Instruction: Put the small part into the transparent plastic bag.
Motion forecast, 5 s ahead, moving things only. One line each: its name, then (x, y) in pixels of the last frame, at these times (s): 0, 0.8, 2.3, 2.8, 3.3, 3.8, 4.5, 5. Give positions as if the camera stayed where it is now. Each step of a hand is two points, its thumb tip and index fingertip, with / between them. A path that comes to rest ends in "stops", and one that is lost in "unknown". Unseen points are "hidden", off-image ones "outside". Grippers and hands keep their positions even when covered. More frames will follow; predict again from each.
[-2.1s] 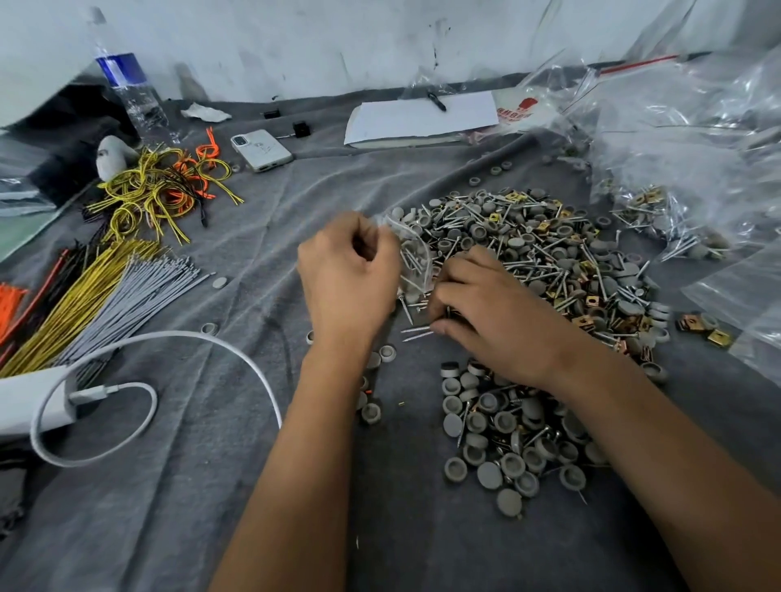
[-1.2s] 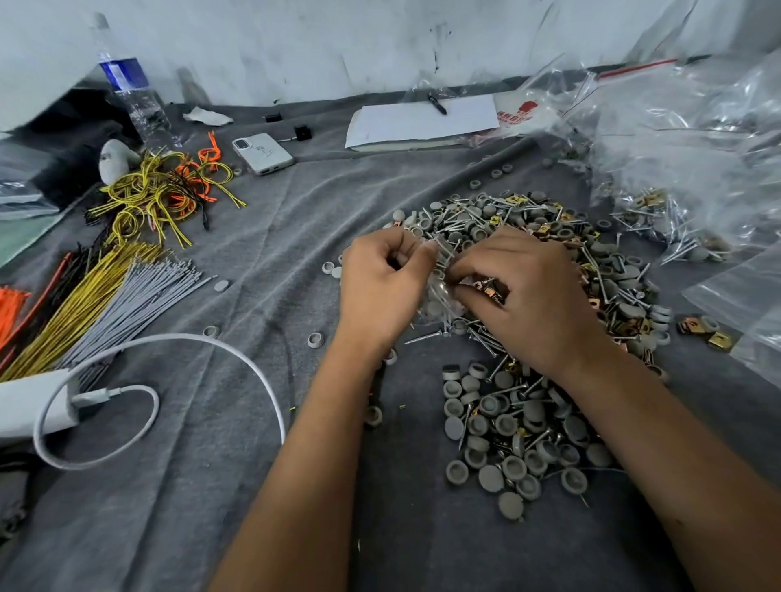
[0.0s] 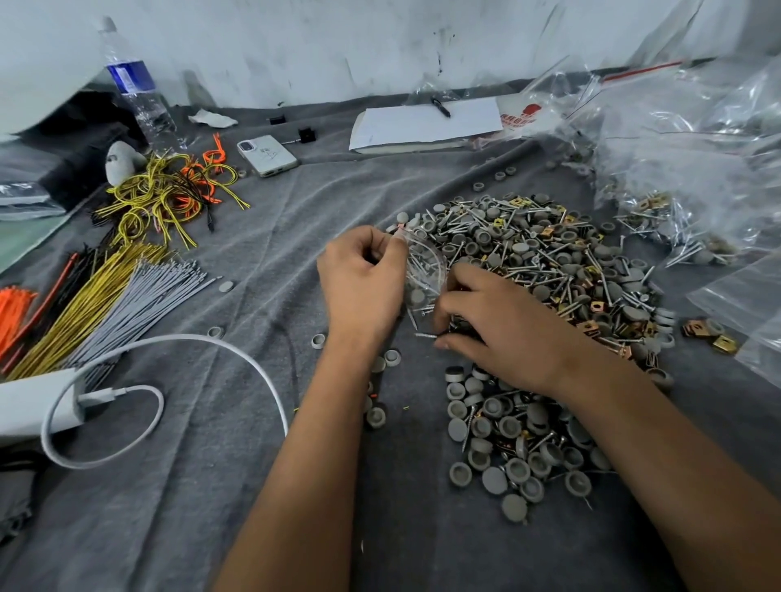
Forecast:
clear zip bag with small parts: (420, 266) (438, 293) (421, 270) (434, 286) (433, 280) (420, 272) (441, 291) (416, 264)
silver screw: (426, 336) (449, 296) hidden hidden hidden hidden hidden hidden
silver screw: hidden (424, 336) (426, 349) (446, 291) hidden hidden hidden hidden
silver screw: hidden hidden hidden (432, 337) (432, 337) (422, 340) (444, 287) hidden
left hand: (396, 240)/(392, 269) (438, 249)/(423, 279) (397, 237)/(391, 271) (428, 247)/(414, 279) (417, 242)/(406, 274) (393, 235)/(386, 271) (442, 244)/(429, 275) (387, 230)/(392, 259)
right hand: (432, 345)/(436, 330) (455, 300)/(447, 278) (441, 345)/(438, 341) (455, 295)/(459, 282) (451, 278)/(466, 280) (429, 340)/(448, 336) (447, 284)/(456, 282) (424, 327)/(467, 319)

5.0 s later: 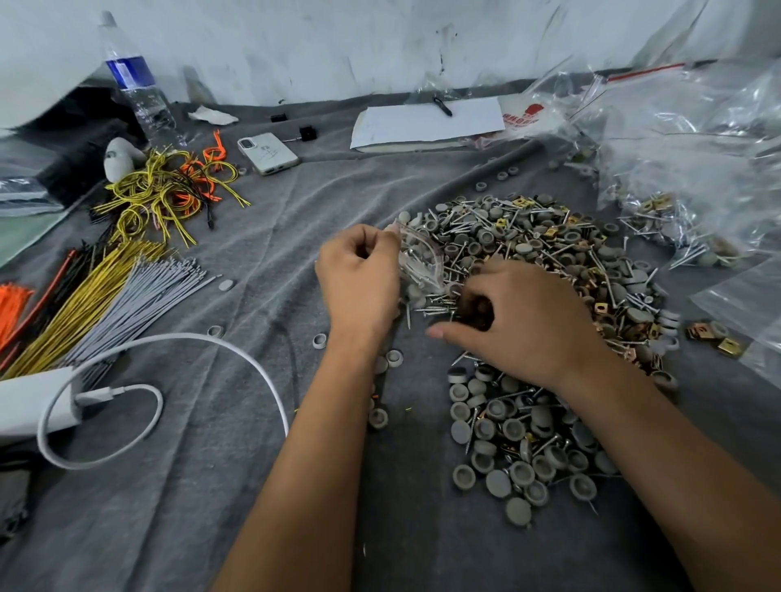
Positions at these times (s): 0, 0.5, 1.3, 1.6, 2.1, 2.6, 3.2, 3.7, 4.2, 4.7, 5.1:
clear zip bag with small parts: (419, 264) (418, 264) (441, 282) (439, 274) (439, 274) (447, 283) (450, 290) (435, 269) (437, 270) (452, 287) (450, 279)
left hand: (389, 229)/(394, 258) (393, 226)/(394, 258) (428, 240)/(416, 275) (419, 235)/(407, 271) (420, 234)/(407, 271) (435, 242)/(421, 278) (446, 245)/(436, 277) (412, 236)/(413, 262) (414, 237)/(410, 265) (446, 244)/(432, 274) (430, 243)/(418, 271)
right hand: (427, 327)/(470, 319) (456, 303)/(465, 299) (462, 273)/(461, 257) (499, 277)/(500, 267) (477, 298)/(494, 287) (495, 246)/(497, 248) (466, 277)/(469, 257) (482, 291)/(478, 263) (487, 283)/(490, 266) (474, 264)/(480, 256) (493, 250)/(498, 245)

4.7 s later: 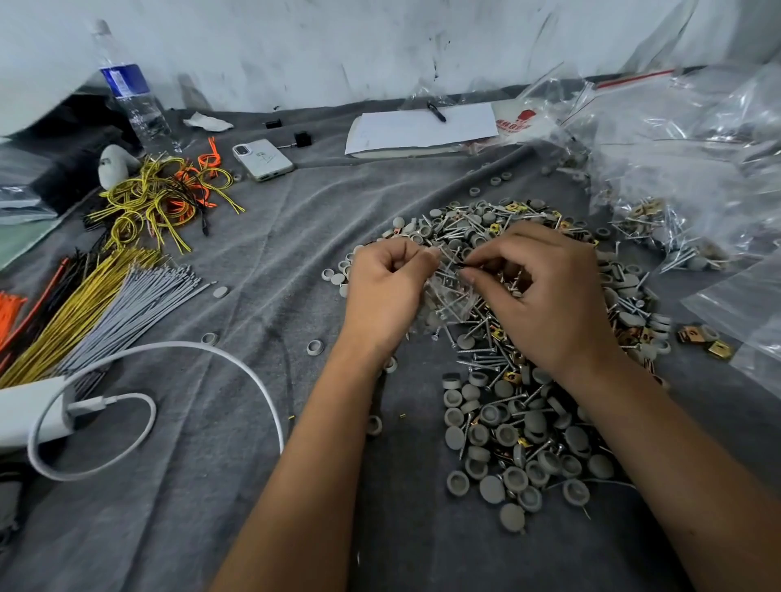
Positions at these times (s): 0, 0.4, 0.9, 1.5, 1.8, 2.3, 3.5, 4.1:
clear zip bag with small parts: (445, 293) (443, 285) (439, 282) (440, 284) (444, 284) (445, 290) (421, 269) (427, 270)
left hand: (438, 250)/(425, 281) (423, 249)/(411, 277) (419, 248)/(409, 275) (419, 249)/(411, 278) (427, 247)/(414, 278) (428, 250)/(417, 279) (389, 237)/(387, 269) (398, 246)/(396, 275)
right hand: (467, 270)/(472, 261) (486, 255)/(491, 250) (491, 340)/(489, 329) (478, 322)/(495, 320) (484, 273)/(494, 277) (494, 247)/(494, 237) (484, 344)/(487, 321) (479, 334)/(487, 325)

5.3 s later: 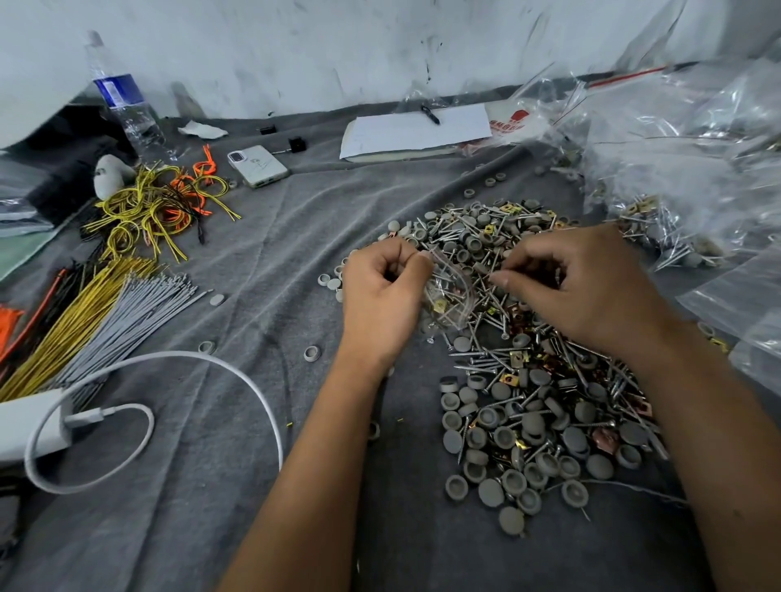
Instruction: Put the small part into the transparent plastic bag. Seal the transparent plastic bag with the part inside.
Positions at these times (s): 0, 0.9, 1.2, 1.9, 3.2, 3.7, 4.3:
clear zip bag with small parts: (447, 297) (434, 293) (436, 295) (449, 301) (437, 304) (467, 248) (473, 246)
left hand: (424, 256)/(414, 286) (415, 256)/(403, 285) (417, 258)/(407, 287) (430, 256)/(415, 288) (377, 238)/(375, 266) (415, 221)/(429, 225) (423, 228)/(427, 225)
right hand: (492, 278)/(499, 279) (499, 337)/(506, 318) (498, 330)/(506, 321) (472, 266)/(475, 262) (474, 265)/(476, 270) (499, 176)/(484, 179) (504, 187)/(507, 159)

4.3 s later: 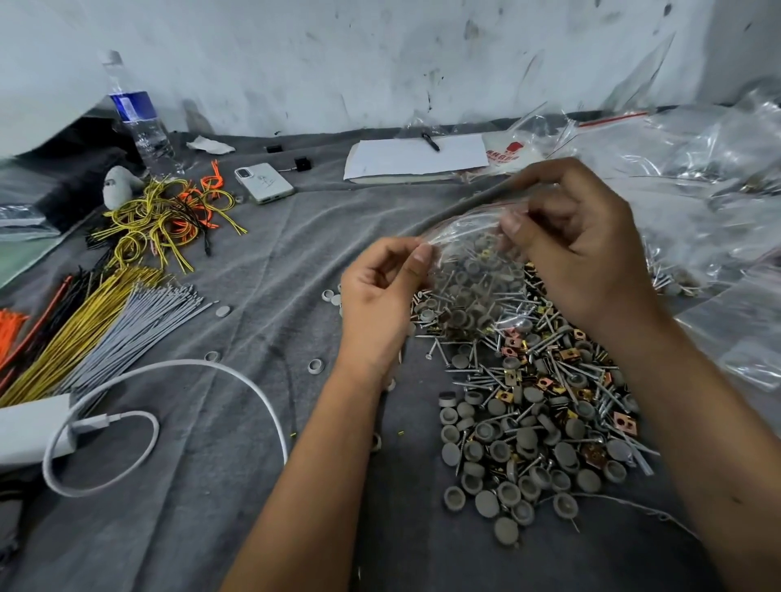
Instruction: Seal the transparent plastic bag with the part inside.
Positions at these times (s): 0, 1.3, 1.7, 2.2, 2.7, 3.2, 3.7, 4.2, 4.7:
clear zip bag with small parts: (473, 271) (482, 312) (481, 321) (486, 320) (486, 326) (481, 329) (479, 322) (478, 312) (509, 291)
left hand: (427, 252)/(433, 249) (449, 277)/(450, 277) (457, 282)/(461, 281) (465, 281)/(470, 278) (464, 284)/(468, 283) (461, 289)/(463, 288) (450, 278)/(454, 280) (430, 260)/(447, 273) (470, 307)/(481, 303)
right hand: (503, 219)/(507, 194) (504, 263)/(498, 278) (488, 275)/(483, 283) (482, 279)/(478, 279) (478, 280)/(478, 278) (474, 286)/(473, 290) (489, 273)/(488, 281) (505, 260)/(502, 272) (558, 228)/(538, 239)

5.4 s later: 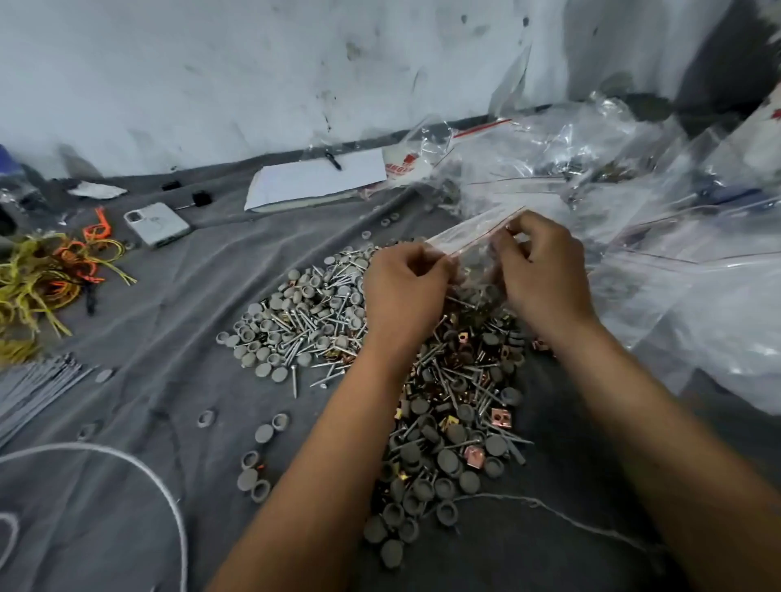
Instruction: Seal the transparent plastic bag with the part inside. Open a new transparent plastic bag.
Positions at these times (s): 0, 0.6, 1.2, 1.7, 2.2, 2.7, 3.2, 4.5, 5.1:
clear zip bag with small parts: (478, 256) (523, 235) stops
empty clear zip bag: hidden hidden (626, 246) (512, 255) (548, 267) (521, 270) (478, 259) (303, 280) (338, 306)
bunch of empty clear bags: (696, 293) (696, 293) (742, 299) (578, 179) (634, 236) (756, 293) (582, 319) stops
left hand: (447, 263)/(456, 274) (517, 225)/(486, 224) (594, 242)/(577, 239) (469, 257)/(453, 254) (541, 253)/(563, 257) (493, 262)/(486, 260) (473, 241)/(480, 258) (336, 299)/(341, 301) (334, 304)/(342, 315)
right hand: (496, 226)/(492, 243) (575, 226)/(598, 249) (646, 204)/(656, 205) (549, 166)/(536, 190) (577, 214)/(563, 227) (696, 226)/(685, 228) (494, 233)/(501, 253) (346, 303)/(341, 309) (347, 316)/(350, 326)

